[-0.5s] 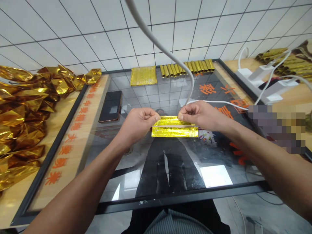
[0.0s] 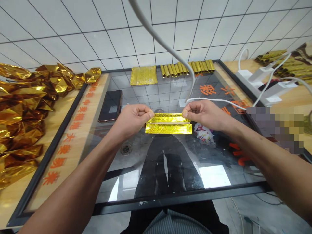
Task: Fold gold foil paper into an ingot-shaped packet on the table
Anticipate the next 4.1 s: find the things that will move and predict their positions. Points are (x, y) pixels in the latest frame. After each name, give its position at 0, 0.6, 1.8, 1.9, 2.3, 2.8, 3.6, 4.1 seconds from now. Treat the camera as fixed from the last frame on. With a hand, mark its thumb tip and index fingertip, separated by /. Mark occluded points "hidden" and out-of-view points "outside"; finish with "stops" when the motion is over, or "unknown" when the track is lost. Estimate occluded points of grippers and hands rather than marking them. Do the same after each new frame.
folded gold foil sheet: (169, 124) (169, 131) (168, 126) (169, 125) (168, 124) (172, 125) (167, 127) (167, 128)
left hand: (155, 115)/(152, 120) (162, 122)/(158, 128) (158, 119)/(153, 123) (155, 118)/(151, 122) (151, 119)/(150, 122) (167, 128)/(167, 127) (180, 158)/(176, 142) (177, 158)/(178, 143)
right hand: (181, 117)/(186, 119) (176, 122)/(179, 125) (181, 114)/(185, 118) (182, 113)/(187, 118) (183, 113)/(185, 117) (182, 116)/(182, 118) (189, 129)/(180, 123) (182, 154)/(175, 140)

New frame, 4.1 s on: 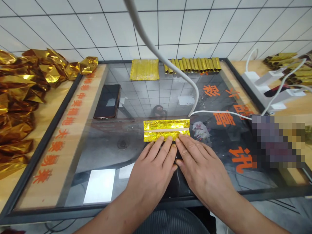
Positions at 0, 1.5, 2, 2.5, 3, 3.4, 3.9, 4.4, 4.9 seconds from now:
left hand: (175, 162)/(177, 146) (169, 164)/(169, 149) (164, 166)/(159, 147) (160, 157)/(158, 142) (156, 134)/(158, 131) (155, 135)/(158, 129) (154, 138)/(152, 138) (148, 136)/(147, 138) (148, 137)/(146, 137)
right hand: (181, 158)/(174, 143) (177, 164)/(168, 146) (183, 156)/(179, 140) (181, 150)/(181, 134) (188, 132)/(184, 127) (186, 134)/(184, 129) (186, 137)/(187, 138) (185, 132)/(190, 138) (184, 132)/(191, 136)

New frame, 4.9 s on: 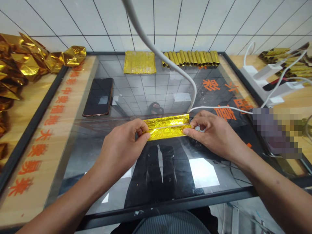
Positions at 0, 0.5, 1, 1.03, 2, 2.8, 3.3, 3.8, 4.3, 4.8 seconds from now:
folded gold foil sheet: (166, 127) (167, 128) (165, 127) (165, 127) (165, 132) (165, 134) (167, 138) (155, 123) (164, 118) (163, 118)
left hand: (146, 135)/(144, 135) (144, 133)/(145, 134) (175, 160)/(173, 147) (175, 161)/(174, 147) (177, 170)/(175, 152) (169, 178)/(169, 158) (171, 127)/(167, 128) (162, 127)/(155, 123) (150, 127)/(154, 118) (150, 129)/(151, 119)
right hand: (185, 129)/(192, 133) (184, 131)/(192, 133) (185, 131)/(191, 131) (185, 131)/(191, 131) (182, 159)/(174, 142) (186, 158)/(178, 138) (194, 159)/(185, 140) (172, 122)/(165, 106) (178, 107)/(167, 104) (177, 122)/(178, 117)

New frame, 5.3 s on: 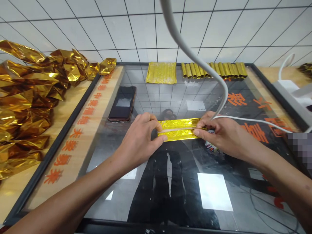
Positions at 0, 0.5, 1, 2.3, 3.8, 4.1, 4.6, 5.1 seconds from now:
left hand: (163, 136)/(161, 134) (164, 136)/(162, 131) (162, 138)/(161, 136) (160, 134)/(157, 140) (163, 138)/(180, 140) (164, 140)/(179, 142) (165, 144)/(178, 141) (156, 151)/(170, 143)

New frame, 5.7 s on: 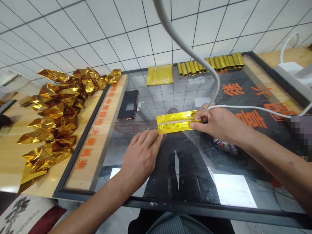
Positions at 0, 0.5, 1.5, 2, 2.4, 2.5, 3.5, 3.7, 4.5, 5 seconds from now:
left hand: (155, 145)/(163, 136) (175, 148)/(172, 129) (177, 149)/(174, 130) (176, 148)/(174, 130) (175, 147)/(174, 130) (175, 147)/(174, 130) (173, 148)/(171, 131) (167, 149)/(165, 132) (181, 152)/(179, 131) (181, 150)/(177, 131)
right hand: (193, 124)/(199, 127) (192, 124)/(198, 126) (199, 136)/(183, 123) (193, 141)/(180, 129) (211, 139)/(195, 127) (216, 139)/(199, 126) (186, 148)/(183, 129) (187, 148)/(183, 129) (191, 146)/(187, 127) (204, 143)/(202, 125)

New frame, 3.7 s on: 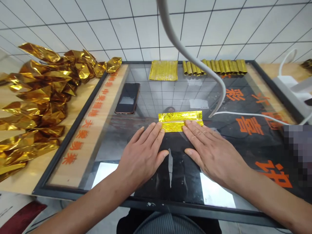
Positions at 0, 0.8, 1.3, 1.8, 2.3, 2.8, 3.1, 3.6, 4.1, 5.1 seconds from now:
left hand: (168, 149)/(165, 131) (181, 152)/(179, 131) (181, 150)/(178, 131) (181, 151)/(179, 130) (181, 150)/(179, 131) (180, 150)/(178, 131) (167, 152)/(167, 134) (199, 166)/(191, 142) (200, 165)/(191, 140) (173, 162)/(166, 144)
right hand: (187, 149)/(184, 129) (191, 147)/(189, 128) (204, 145)/(203, 127) (178, 152)/(180, 130) (202, 142)/(202, 125) (189, 147)/(187, 129) (196, 147)/(193, 130) stops

